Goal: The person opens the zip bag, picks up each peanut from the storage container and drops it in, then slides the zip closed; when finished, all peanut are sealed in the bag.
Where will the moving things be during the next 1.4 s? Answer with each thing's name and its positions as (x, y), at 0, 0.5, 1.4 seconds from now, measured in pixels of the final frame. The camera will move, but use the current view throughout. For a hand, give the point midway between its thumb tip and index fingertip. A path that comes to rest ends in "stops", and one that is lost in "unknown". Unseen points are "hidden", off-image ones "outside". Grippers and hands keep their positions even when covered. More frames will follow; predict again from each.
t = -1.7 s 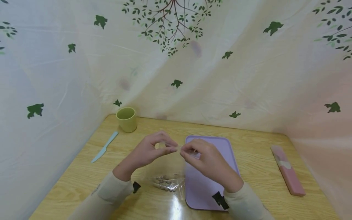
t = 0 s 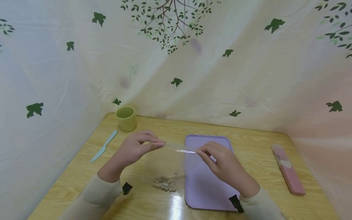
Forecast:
clear zip bag with peanuts: (169, 169) (169, 168) (165, 163)
left hand: (163, 145) (156, 144) (153, 130)
right hand: (198, 154) (202, 158) (193, 140)

